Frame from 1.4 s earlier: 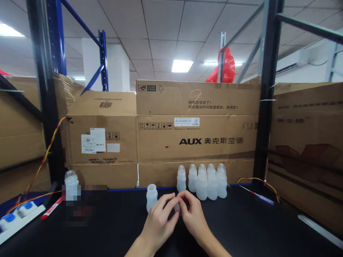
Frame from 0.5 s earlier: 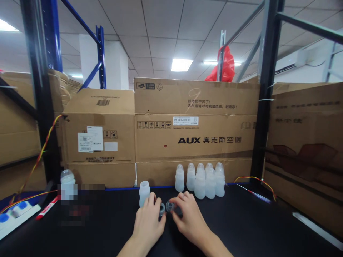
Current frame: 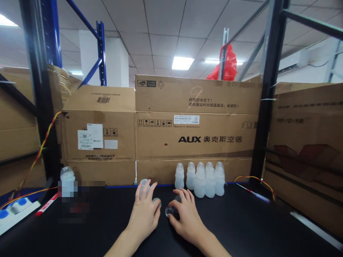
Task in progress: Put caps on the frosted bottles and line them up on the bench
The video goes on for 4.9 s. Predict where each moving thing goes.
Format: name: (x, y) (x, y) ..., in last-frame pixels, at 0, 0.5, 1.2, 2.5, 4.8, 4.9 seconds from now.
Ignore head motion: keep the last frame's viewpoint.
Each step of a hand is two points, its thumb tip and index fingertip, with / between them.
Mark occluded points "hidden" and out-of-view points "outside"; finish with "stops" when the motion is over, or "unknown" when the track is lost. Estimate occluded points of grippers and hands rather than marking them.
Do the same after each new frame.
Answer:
frosted baby bottle: (200, 186) (200, 186) (196, 180) (162, 205) (162, 202) (158, 206)
clear silicone nipple: (169, 211) (163, 203) hidden hidden hidden hidden
clear dome cap: (200, 168) (200, 168) (200, 167) (171, 194) (169, 195) (187, 182)
left hand: (160, 205)/(160, 206) (156, 204)/(159, 200) (167, 210)/(171, 208) (164, 206)/(166, 192) unknown
right hand: (173, 216)/(169, 209) (165, 205)/(162, 201) (191, 177)/(196, 168) (168, 196)/(167, 191) (174, 184)/(178, 198) (193, 175)/(191, 190)

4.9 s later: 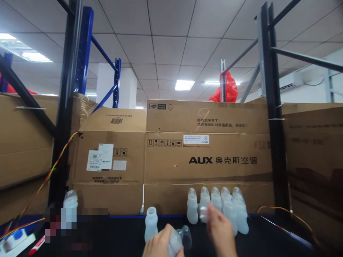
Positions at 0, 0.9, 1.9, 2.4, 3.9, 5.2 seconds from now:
frosted baby bottle: (173, 246) (143, 243) outside (155, 252) (155, 256) (150, 240)
clear dome cap: (204, 213) (195, 246) (196, 242) stops
clear silicone nipple: hidden (153, 233) outside (179, 252) hidden (177, 249)
translucent screw ring: (176, 240) (150, 236) outside (159, 244) (170, 241) (164, 254)
left hand: (174, 250)/(174, 240) (149, 240)/(152, 242) outside (161, 256)/(160, 239) outside/(166, 239) (152, 230)/(148, 221)
right hand: (211, 205)/(209, 224) (201, 252)/(191, 220) (175, 253)/outside outside (173, 255)/(170, 253) outside

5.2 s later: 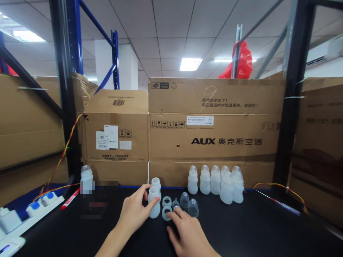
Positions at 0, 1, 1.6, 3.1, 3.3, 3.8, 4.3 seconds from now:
frosted baby bottle: (154, 203) (155, 201) (155, 202) (152, 196) stops
frosted baby bottle: (227, 191) (227, 191) (227, 191) (217, 190) (189, 195) (177, 208) (159, 203)
clear dome cap: (193, 208) (193, 208) (190, 208) hidden (186, 208) stops
clear dome cap: (227, 176) (227, 176) (227, 176) (222, 175) (209, 185) (188, 200) (197, 200)
left hand: (156, 197)/(152, 190) (156, 198)/(152, 188) (156, 199)/(152, 188) (204, 216)/(212, 238) (186, 208)/(185, 192) (185, 212)/(184, 201) (166, 198)/(167, 204)
right hand: (173, 231)/(166, 218) (179, 212)/(180, 215) (191, 211)/(193, 208) (215, 179)/(222, 177) (201, 186)/(203, 177) (182, 208)/(182, 200) (196, 209)/(200, 200)

